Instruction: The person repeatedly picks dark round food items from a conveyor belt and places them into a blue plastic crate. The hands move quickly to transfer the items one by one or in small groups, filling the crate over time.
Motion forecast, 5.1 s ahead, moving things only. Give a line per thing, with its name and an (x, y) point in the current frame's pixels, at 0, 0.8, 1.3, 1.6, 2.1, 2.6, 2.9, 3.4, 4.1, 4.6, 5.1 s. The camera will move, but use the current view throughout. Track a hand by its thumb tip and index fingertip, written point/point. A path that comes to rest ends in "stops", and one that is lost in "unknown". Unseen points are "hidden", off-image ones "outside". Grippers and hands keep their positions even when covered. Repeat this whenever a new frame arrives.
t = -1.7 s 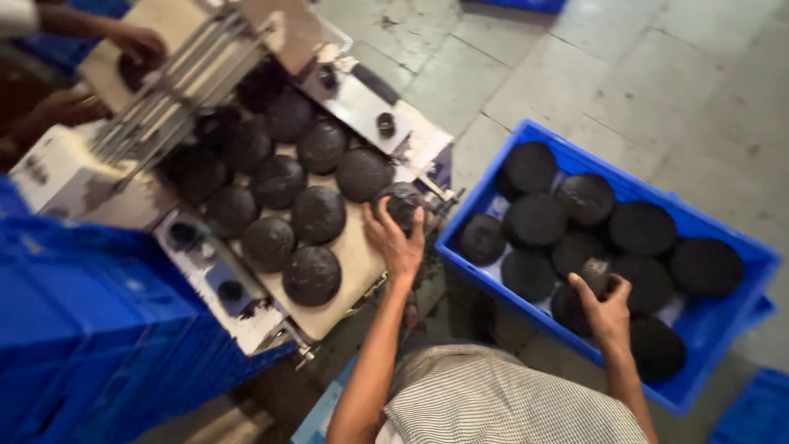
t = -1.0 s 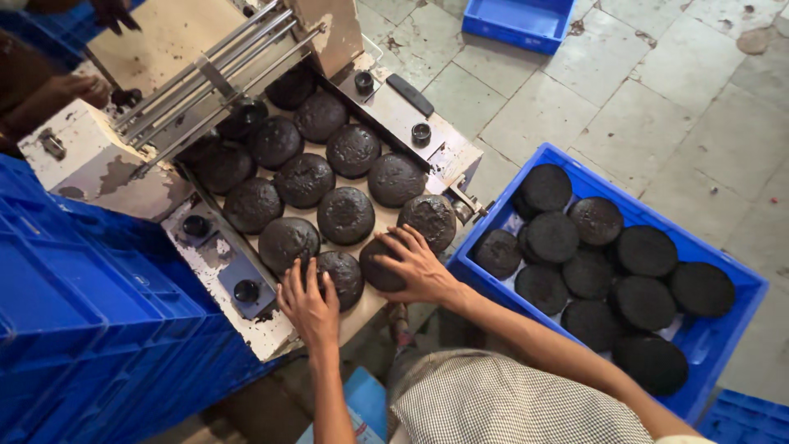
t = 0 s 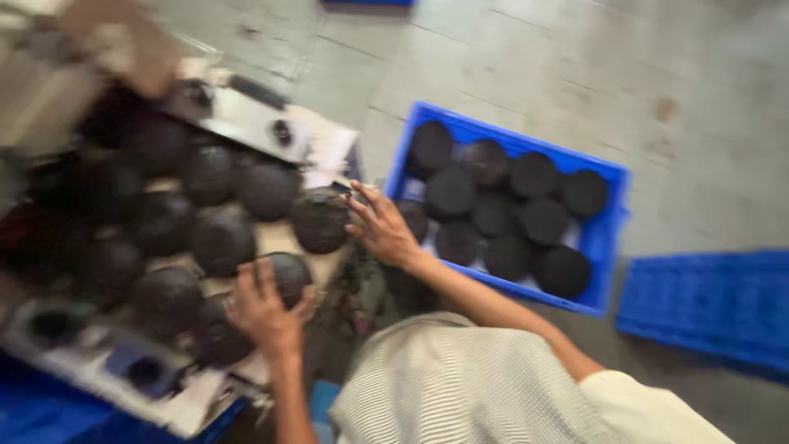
dark round cake: (284, 279) (271, 263) (281, 260) (278, 251) (259, 242) stops
dark round cake: (507, 258) (507, 255) (506, 250) (478, 226) (265, 338) (262, 318) (275, 318) (289, 308) (272, 325) (252, 345) (246, 335)
dark round cake: (544, 221) (544, 221) (544, 221) (544, 221) (544, 221) (544, 221) (544, 221) (548, 216) (373, 250) (317, 266) (316, 267)
left hand: (314, 287)/(263, 260) (303, 258)/(247, 250) (318, 264)/(243, 253) (311, 258)/(232, 253) (222, 312)/(207, 309) (277, 311)/(227, 323) (294, 314)/(238, 322) (307, 297)/(247, 306) (303, 306)/(268, 288) (335, 313)/(266, 282) (330, 300)/(267, 268)
right hand: (351, 232)/(348, 200) (482, 251)/(524, 230) (502, 250)/(538, 226) (480, 245)/(482, 222) (311, 341)/(265, 344) (321, 339)/(286, 324) (384, 249)/(377, 235) (543, 210)/(581, 215) (404, 269)/(389, 250) (341, 299)/(312, 277) (310, 253)/(316, 192)

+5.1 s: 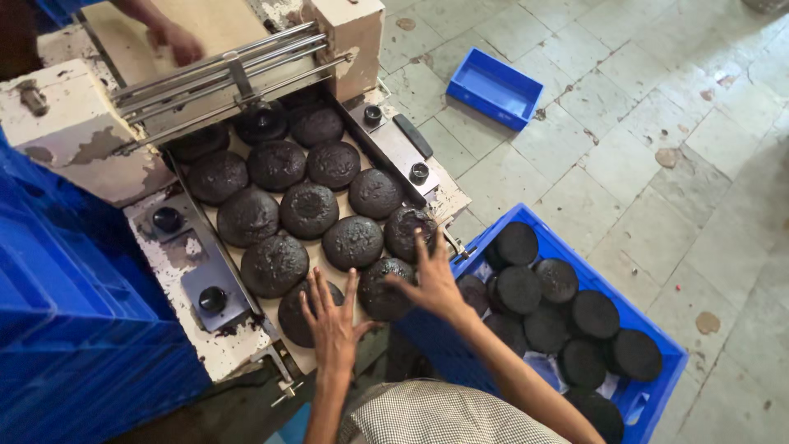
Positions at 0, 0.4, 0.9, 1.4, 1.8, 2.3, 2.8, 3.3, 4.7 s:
dark round cake: (411, 233) (411, 233) (411, 233) (411, 233) (411, 233) (411, 233) (393, 212) stops
dark round cake: (308, 312) (300, 304) (308, 306) (303, 296) (295, 286) (291, 291) (286, 284) (295, 288) (296, 270)
dark round cake: (387, 287) (375, 287) (380, 287) (376, 277) (372, 264) (368, 273) (359, 268) (368, 266) (372, 254)
dark round cake: hidden hidden hidden hidden hidden hidden hidden (585, 357) (549, 341)
left hand: (382, 324)/(351, 265) (360, 325)/(340, 269) (373, 269)/(338, 235) (370, 254)/(333, 225) (367, 250)/(332, 222) (357, 254)/(327, 225) (348, 242)/(319, 216) (345, 239)/(308, 229) (380, 228)/(359, 215)
right hand: (392, 273)/(424, 226) (366, 283)/(409, 232) (379, 270)/(404, 231) (333, 181)/(324, 142) (338, 181)/(329, 134) (332, 175)/(345, 139) (378, 218)/(387, 191) (566, 342)/(591, 340) (553, 366)/(562, 333)

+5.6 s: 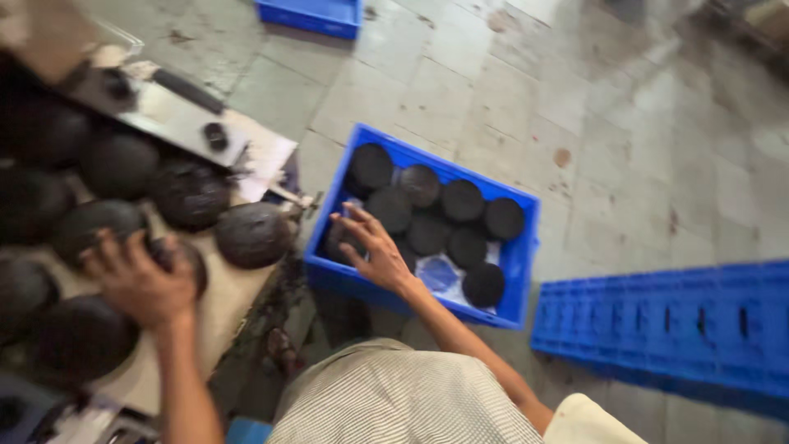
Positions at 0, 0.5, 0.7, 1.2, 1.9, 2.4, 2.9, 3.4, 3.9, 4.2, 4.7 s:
dark round cake: (175, 265) (181, 260) (175, 263) (131, 261) stops
dark round cake: (483, 285) (485, 282) (478, 283) (357, 255) (143, 366) (132, 340) (147, 346) (147, 346) (130, 348) (112, 342) (112, 342)
dark round cake: (390, 210) (390, 210) (390, 210) (390, 210) (390, 210) (392, 206) (363, 205) (270, 265) (210, 286) (214, 286) (210, 297)
left hand: (167, 239)/(140, 237) (213, 261)/(154, 242) (230, 252)/(163, 236) (127, 310)/(86, 308) (185, 336)/(125, 334) (156, 305)/(111, 317) (268, 253)/(193, 234) (196, 257)/(127, 238) (143, 291)/(89, 284) (194, 274)/(128, 266) (183, 289)/(152, 271)
right hand: (350, 249)/(345, 219) (458, 289)/(490, 250) (462, 291)/(480, 255) (373, 272)/(378, 244) (283, 288)/(269, 263) (383, 203)/(409, 204) (360, 206)/(389, 196) (291, 273)/(273, 264) (246, 323)/(194, 318) (259, 307)/(230, 294) (433, 187)/(432, 201)

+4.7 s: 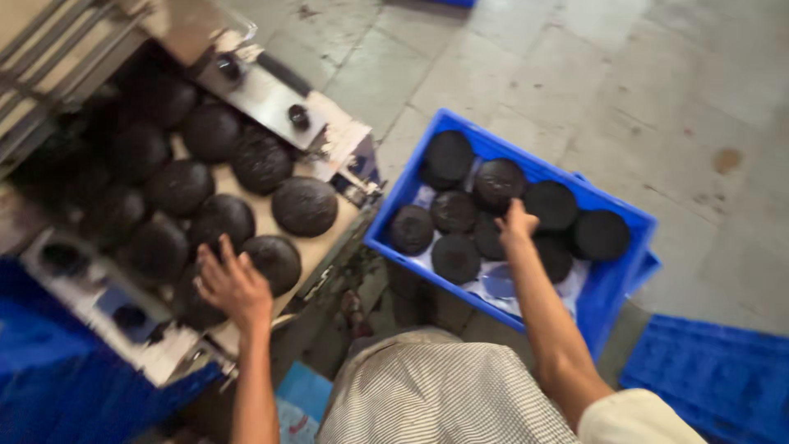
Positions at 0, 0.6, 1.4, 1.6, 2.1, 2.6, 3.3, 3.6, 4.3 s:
dark round cake: (270, 264) (274, 254) (249, 253) (247, 251) (246, 250) (242, 250) (247, 243) hidden hidden
dark round cake: (498, 184) (490, 156) (338, 240) (332, 240) (329, 236) (326, 230) (313, 212) (311, 209) (320, 200)
left hand: (247, 254)/(224, 235) (247, 243)/(218, 228) (295, 219)/(270, 186) (292, 219)/(267, 185) (290, 217)/(263, 184) (316, 236)/(273, 209) (324, 225)/(275, 196) (320, 225)/(276, 192) (326, 218)/(285, 182)
right hand: (511, 186)/(509, 201) (487, 149)/(515, 156) (349, 245)/(365, 221) (341, 245)/(359, 215) (336, 239)/(355, 208) (336, 232)/(355, 202) (366, 228)/(385, 200) (456, 248)/(471, 237) (546, 196)/(568, 233)

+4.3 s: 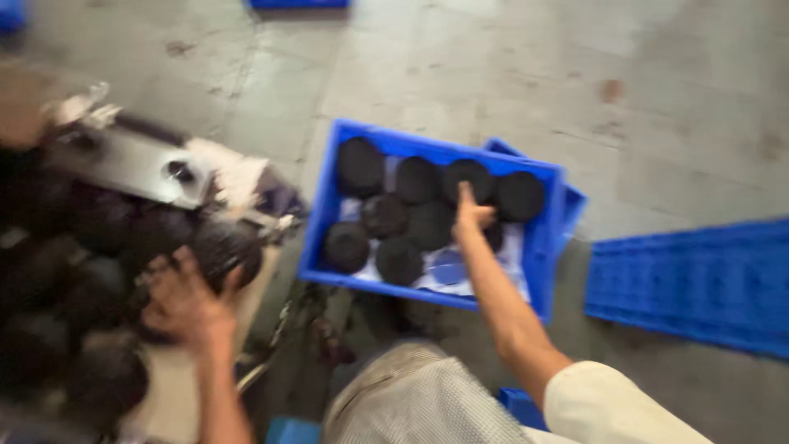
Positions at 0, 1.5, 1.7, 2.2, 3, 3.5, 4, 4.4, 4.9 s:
dark round cake: hidden (129, 324) (129, 324) (129, 324) (129, 324) (129, 324) (129, 324) (129, 324) (108, 319)
dark round cake: (228, 253) (218, 239) stops
dark round cake: (467, 183) (156, 379) (155, 375) (147, 396) (125, 419) (123, 418) (121, 403) (128, 394) (106, 395)
dark round cake: (399, 260) (399, 260) (399, 260) (390, 253) (207, 327) (217, 337) (206, 323) (210, 315) (209, 303)
dark round cake: (429, 226) (429, 226) (429, 226) (429, 226) (429, 226) (429, 226) (427, 222) (425, 216) (287, 246)
left hand: (241, 270)/(179, 248) (195, 356)/(147, 363) (189, 355)/(143, 361) (224, 326)/(159, 311) (198, 333)/(137, 326) (213, 341)/(168, 323) (191, 326)/(157, 310) (188, 311)/(156, 297) (194, 261)/(149, 249)
right hand: (462, 175)/(493, 203) (325, 271)/(329, 250) (397, 244)/(417, 248) (388, 255)/(411, 246) (256, 343)/(218, 334) (342, 267)/(349, 246) (419, 207)/(428, 223) (420, 210)/(450, 219) (318, 255)/(307, 245)

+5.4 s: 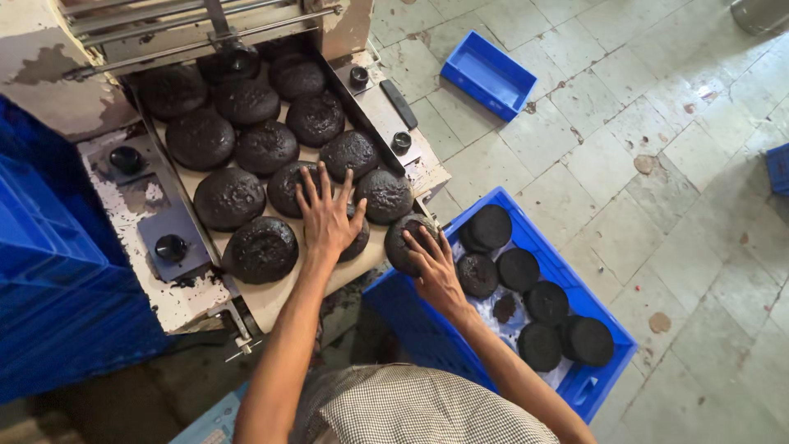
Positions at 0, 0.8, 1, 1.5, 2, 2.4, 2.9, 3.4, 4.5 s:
dark round cake: (229, 199) (229, 199) (229, 199) (229, 199) (229, 199) (229, 199) (214, 172) (213, 164) (209, 156)
dark round cake: (296, 189) (291, 181) (292, 182) (292, 174) (289, 170) (286, 152) stops
dark round cake: (383, 196) (383, 196) (383, 196) (383, 196) (383, 196) (383, 196) (348, 167) (347, 160) (343, 154)
dark round cake: (261, 249) (261, 249) (261, 249) (261, 249) (261, 249) (243, 233) (241, 229) (239, 223) (233, 214)
dark round cake: (345, 234) (335, 224) (336, 226) (327, 226) (322, 220) (321, 221) (305, 196) stops
dark round cake: (411, 243) (398, 243) (399, 241) (392, 231) (383, 227) (380, 218) (375, 214) (367, 203) (363, 196)
left hand: (364, 201)/(350, 168) (356, 191)/(331, 155) (357, 191)/(313, 156) (357, 202)/(320, 152) (355, 193)/(317, 144) (322, 178)/(281, 140) (300, 181)/(252, 147) (295, 173)/(248, 141) (291, 164)/(243, 133)
right hand: (419, 274)/(409, 252) (398, 269)/(391, 231) (399, 270)/(399, 225) (400, 258)/(386, 212) (366, 257)/(376, 210) (359, 233)/(369, 189) (336, 197)/(340, 156) (332, 183)/(332, 145) (328, 173)/(326, 137)

